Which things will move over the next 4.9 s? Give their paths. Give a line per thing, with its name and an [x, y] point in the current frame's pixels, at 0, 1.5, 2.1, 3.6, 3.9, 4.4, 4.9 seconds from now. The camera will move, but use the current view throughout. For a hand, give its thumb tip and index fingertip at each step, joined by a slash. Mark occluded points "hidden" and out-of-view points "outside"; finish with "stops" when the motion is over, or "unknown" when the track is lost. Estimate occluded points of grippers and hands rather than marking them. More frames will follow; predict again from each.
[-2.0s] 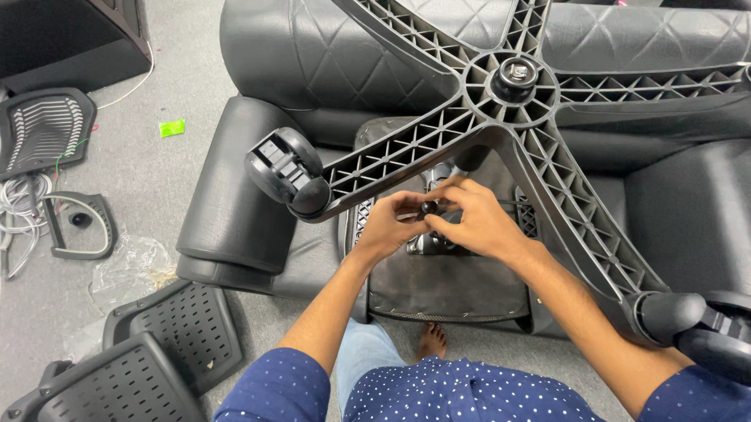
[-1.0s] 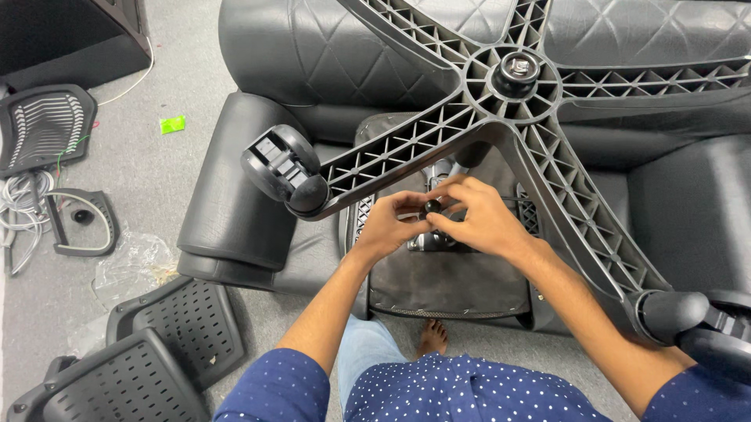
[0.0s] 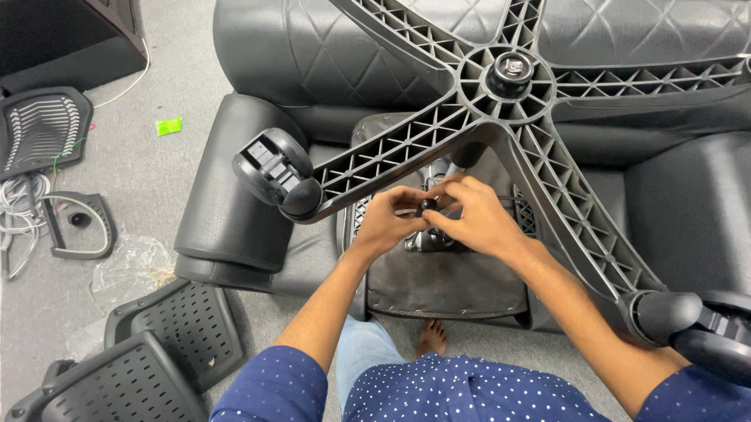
black-handled screwdriver: [428, 206] [425, 208] [423, 208] [428, 215] [424, 219] [441, 229] [422, 232]
left hand: [433, 222]/[430, 197] [430, 224]/[430, 197] [434, 221]/[427, 199] [414, 215]/[440, 213] [413, 216]/[436, 218] [433, 218]/[450, 229] [412, 229]/[437, 226]
right hand: [430, 213]/[430, 194] [430, 223]/[422, 196] [426, 217]/[420, 195] [423, 220]/[434, 198] [429, 226]/[424, 203] [427, 235]/[449, 220] [434, 242]/[414, 221]

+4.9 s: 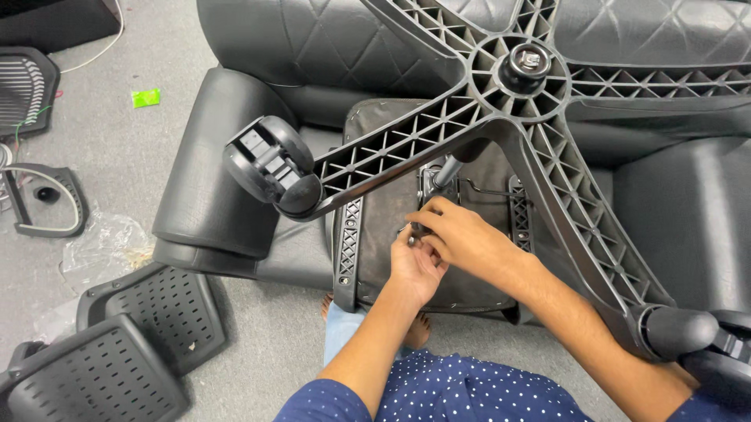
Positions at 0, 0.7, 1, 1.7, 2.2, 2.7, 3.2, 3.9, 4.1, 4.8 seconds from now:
black-handled screwdriver: [419, 230] [446, 226] [443, 229] [441, 227] [437, 227] [437, 229] [436, 233] [438, 237] stops
left hand: [408, 225]/[433, 223] [430, 227]/[452, 226] [427, 223]/[450, 224] [424, 225]/[450, 224] [423, 224]/[435, 226] [423, 229]/[443, 232] [423, 226]/[438, 240] [430, 227]/[430, 244] [422, 222]/[437, 247] [422, 232]/[422, 260]
right hand: [433, 242]/[412, 219] [452, 236]/[444, 212] [449, 237]/[440, 214] [447, 237]/[437, 215] [445, 238]/[441, 212] [453, 253]/[440, 228] [448, 250]/[446, 230] [435, 247]/[453, 234] [437, 252]/[442, 230] [426, 244]/[445, 247]

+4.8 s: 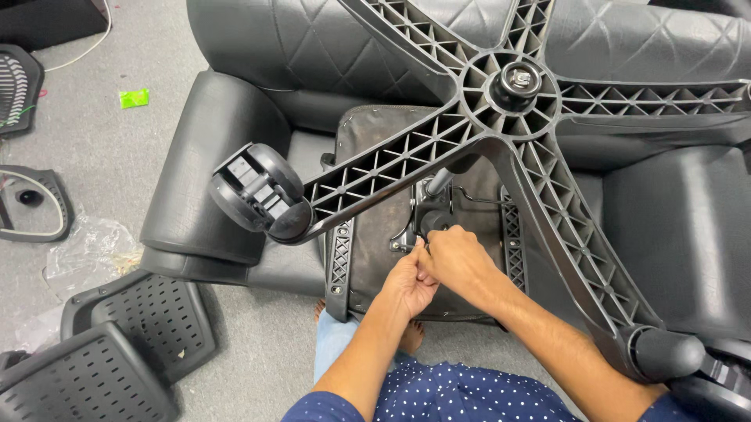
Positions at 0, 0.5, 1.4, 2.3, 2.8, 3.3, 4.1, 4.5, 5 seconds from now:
black-handled screwdriver: [427, 245] [430, 250] [429, 244] [427, 245] [432, 241] [389, 214] [318, 168] [364, 160] [401, 120]
left hand: [416, 237]/[416, 265] [420, 240]/[436, 248] [419, 239]/[445, 242] [422, 238]/[419, 253] [428, 234]/[426, 250] [385, 211]/[392, 221] [340, 171]/[343, 177] [369, 151]/[366, 157] [399, 121]/[411, 133]
right hand: [421, 249]/[439, 252] [431, 258]/[436, 248] [434, 254]/[434, 240] [418, 246]/[437, 253] [422, 245]/[438, 242] [399, 235]/[418, 242] [287, 182]/[310, 150] [339, 145]/[359, 123] [378, 106]/[397, 84]

